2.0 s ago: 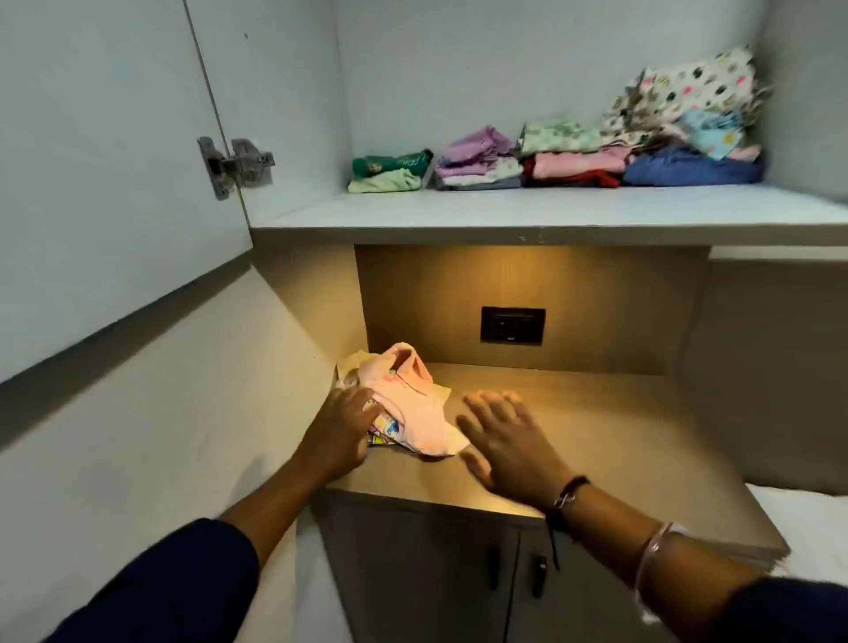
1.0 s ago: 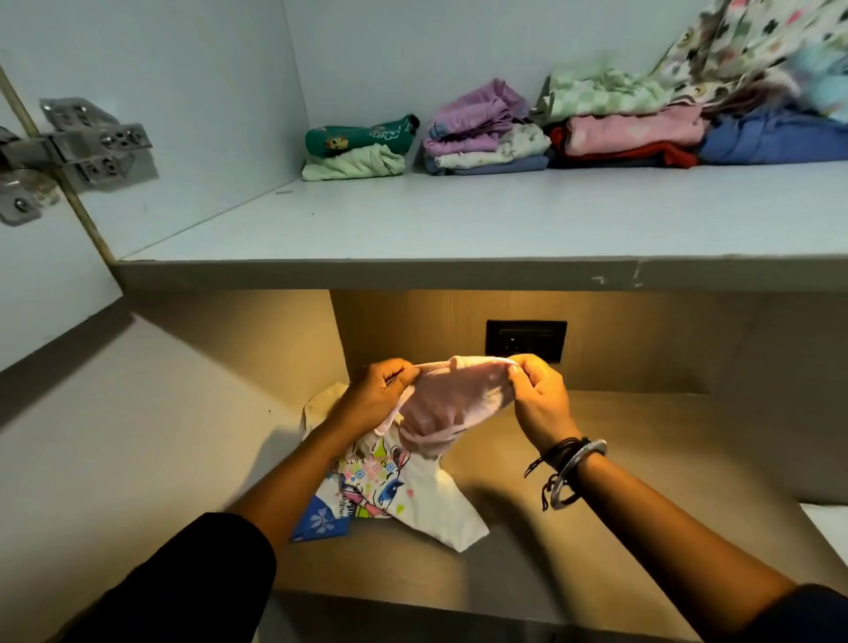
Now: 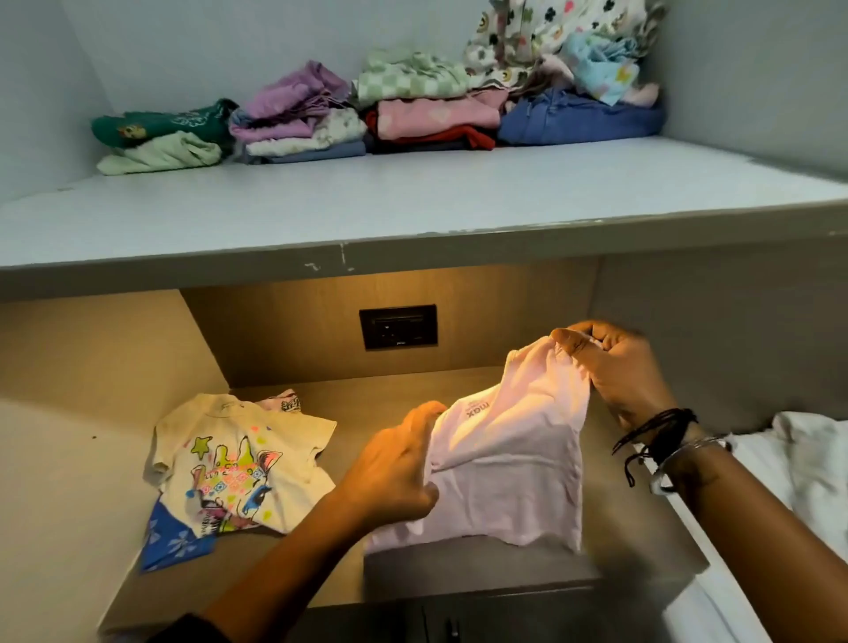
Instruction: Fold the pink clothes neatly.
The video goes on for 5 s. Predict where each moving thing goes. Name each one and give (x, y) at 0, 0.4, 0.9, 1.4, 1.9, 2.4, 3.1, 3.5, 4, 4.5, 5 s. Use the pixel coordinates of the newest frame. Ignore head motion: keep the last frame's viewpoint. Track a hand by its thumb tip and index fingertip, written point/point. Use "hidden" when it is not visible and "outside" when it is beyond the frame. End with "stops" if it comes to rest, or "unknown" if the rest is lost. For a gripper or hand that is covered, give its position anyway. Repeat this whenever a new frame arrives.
pink T-shirt with floral print: (504, 464) (543, 478) (519, 503) (500, 489) (469, 496) (464, 489) (498, 470) (498, 470) (513, 478) (493, 497) (502, 483)
left hand: (456, 484)/(451, 408) (407, 477)/(417, 470) (410, 456)/(419, 490) (383, 475)/(371, 487) (361, 469)/(361, 475) (360, 452)/(367, 463) (435, 430)/(436, 415) (469, 551)/(468, 515) (455, 607)/(486, 533) (469, 570)/(475, 563) (480, 471)/(477, 460)
right hand: (556, 332)/(556, 343) (605, 368)/(603, 384) (533, 347)/(545, 342) (449, 614)/(468, 565) (488, 624)/(488, 590) (564, 524)/(554, 524) (540, 493)/(558, 472) (517, 453)/(531, 431) (497, 594)/(495, 525) (532, 551)/(531, 562) (538, 471)/(544, 494)

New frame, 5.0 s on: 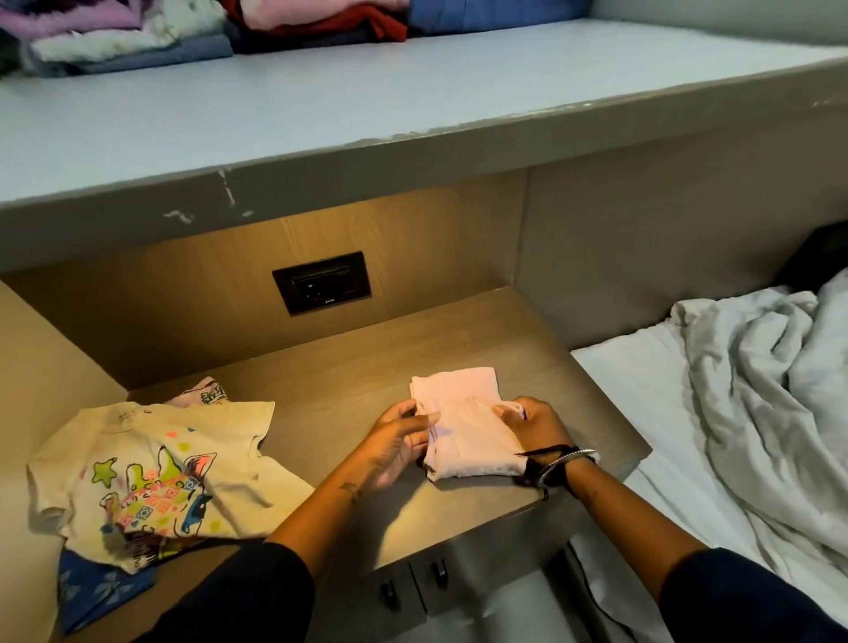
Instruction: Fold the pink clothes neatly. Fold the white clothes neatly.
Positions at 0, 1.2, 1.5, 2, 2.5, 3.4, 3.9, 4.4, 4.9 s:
pink T-shirt with floral print: (466, 427) (450, 416) (451, 443) (456, 444) (449, 440) (562, 415) (555, 420) stops
white T-shirt with cartoon print: (162, 477) (162, 477) (162, 477) (162, 477) (162, 477) (162, 477) (162, 477) (177, 474) (177, 453)
left hand: (443, 421)/(437, 409) (456, 488)/(449, 433) (447, 502)/(440, 463) (429, 427)/(411, 417) (402, 415)/(366, 416) (558, 398)/(536, 396) (535, 418)/(525, 389) (178, 549)/(185, 515) (253, 474)/(155, 442)
right hand: (497, 405)/(506, 425) (483, 465)/(475, 447) (480, 449)/(489, 458) (476, 417)/(489, 428) (457, 446)/(461, 413) (570, 406)/(578, 399) (579, 468)/(567, 422) (269, 554)/(285, 518) (221, 406)/(207, 410)

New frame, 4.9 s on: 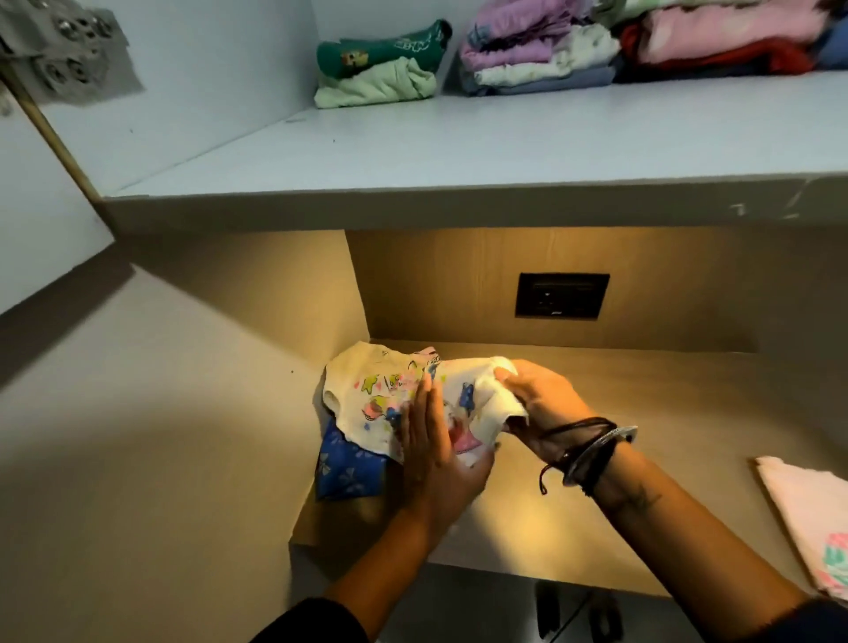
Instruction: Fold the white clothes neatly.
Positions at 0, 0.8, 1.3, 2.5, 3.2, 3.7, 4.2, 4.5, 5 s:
white T-shirt with cartoon print: (417, 400) (563, 421) (578, 333) (592, 511) (591, 484) (598, 479) (597, 485) (603, 484) (615, 513)
left hand: (500, 441)/(436, 384) (473, 322)/(486, 318) (503, 256)/(501, 249) (568, 484)/(561, 444) (564, 620)/(592, 541) (583, 547)/(575, 560) (581, 552)/(587, 536) (589, 608)/(577, 560) (586, 606)/(587, 595)
right hand: (498, 374)/(485, 374) (675, 374)/(669, 322) (747, 253)/(738, 237) (658, 491)/(669, 474) (610, 571)/(594, 504) (666, 579)/(649, 565) (684, 600)/(657, 546) (671, 626)/(659, 568) (690, 604)/(680, 593)

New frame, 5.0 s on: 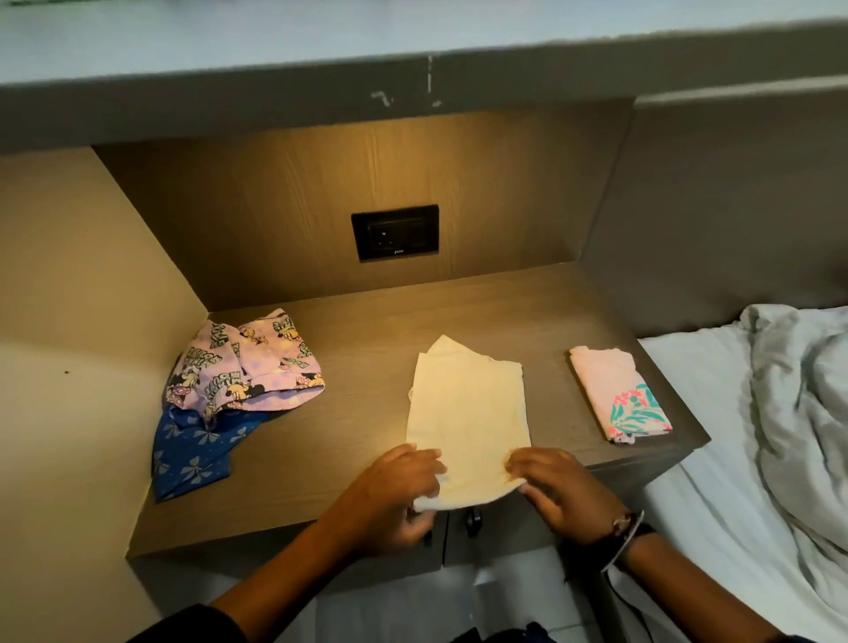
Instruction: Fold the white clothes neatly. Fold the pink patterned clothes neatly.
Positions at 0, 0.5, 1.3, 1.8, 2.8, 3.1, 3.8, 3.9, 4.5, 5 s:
white T-shirt with cartoon print: (466, 424) (468, 418) (471, 434) (460, 434) (514, 410) (663, 361) (741, 330) (723, 335) (646, 340) (646, 340)
pink Minnie Mouse patterned pants: (245, 366) (245, 366) (245, 366) (245, 366) (245, 366) (245, 366) (245, 366) (245, 366) (245, 366) (248, 347)
left hand: (433, 514)/(436, 503) (433, 428)/(419, 421) (437, 502)/(445, 487) (429, 395)/(416, 389) (470, 406)/(467, 405) (561, 365)/(556, 359) (632, 378)/(609, 354) (622, 384)/(607, 355) (265, 411)/(247, 348) (212, 372)/(222, 348)
right hand: (513, 483)/(509, 476) (504, 423)/(509, 425) (518, 485)/(503, 472) (501, 413)/(506, 425) (480, 433)/(496, 434) (578, 378)/(576, 369) (622, 398)/(612, 375) (620, 402)/(612, 377) (351, 406)/(350, 376) (295, 383)/(302, 372)

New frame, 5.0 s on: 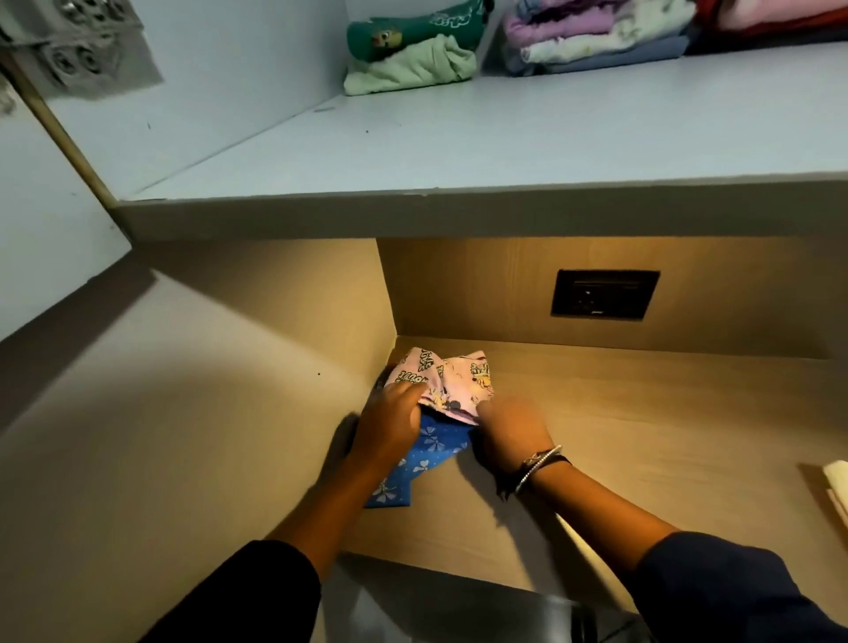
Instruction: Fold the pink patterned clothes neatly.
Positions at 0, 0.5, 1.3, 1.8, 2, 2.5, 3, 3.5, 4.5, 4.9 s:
pink Minnie Mouse patterned pants: (444, 382) (551, 363) (736, 553) (702, 538) (701, 546) (693, 497) (726, 494) (675, 414) (631, 527) (629, 520)
left hand: (413, 399)/(423, 379) (508, 304)/(492, 322) (655, 369)/(675, 398) (601, 398)/(591, 459) (657, 423)/(647, 481) (635, 425)/(629, 429) (708, 458)/(686, 437) (689, 379)/(705, 359) (620, 530)/(605, 503) (580, 499)/(549, 484)
right hand: (479, 428)/(484, 417) (609, 290)/(622, 315) (764, 409)/(778, 398) (724, 419)/(725, 415) (705, 444)/(709, 455) (750, 438)/(742, 437) (721, 394)/(726, 364) (749, 376)/(738, 357) (666, 546)/(664, 496) (662, 571)/(655, 545)

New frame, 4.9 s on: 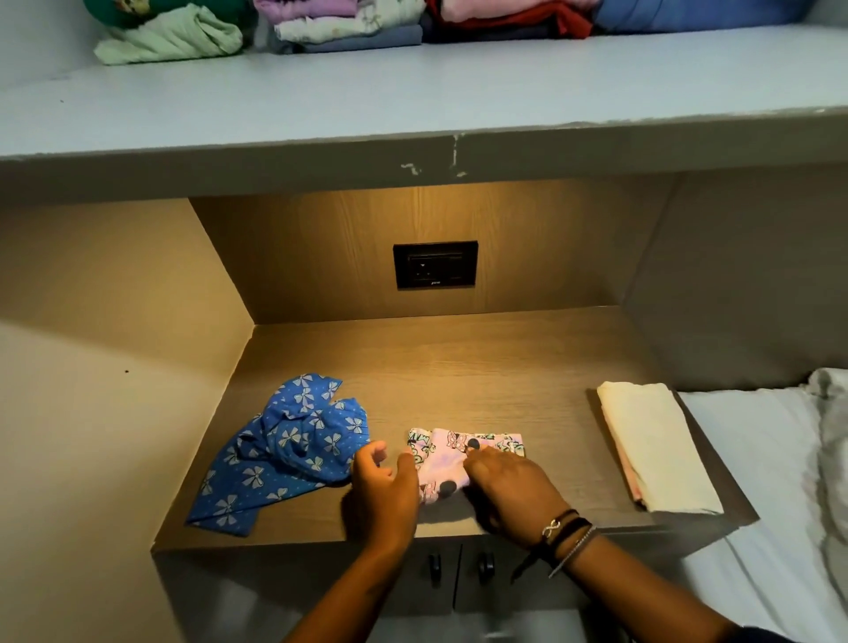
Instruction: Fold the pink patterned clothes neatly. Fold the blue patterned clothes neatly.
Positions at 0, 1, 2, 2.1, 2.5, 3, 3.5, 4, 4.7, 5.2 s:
pink Minnie Mouse patterned pants: (454, 460) (650, 441) stops
blue bow-patterned pants: (285, 447) (285, 447) (260, 450) (258, 448) (277, 446) (385, 638) outside outside (387, 480) (349, 459)
left hand: (405, 449)/(382, 441) (649, 441)/(607, 395) (355, 464)/(343, 431) (350, 454)/(343, 432) (325, 396)/(339, 401) (374, 415)/(457, 423) (524, 510)/(494, 450) (492, 427)/(457, 400) (255, 405)/(260, 407) (282, 401)/(276, 406)
right hand: (472, 496)/(468, 476) (695, 439)/(703, 416) (357, 440)/(338, 413) (363, 433)/(340, 414) (320, 407)/(333, 380) (372, 508)/(385, 416) (551, 502)/(499, 445) (469, 619)/(445, 545) (508, 471)/(508, 449) (394, 487)/(410, 456)

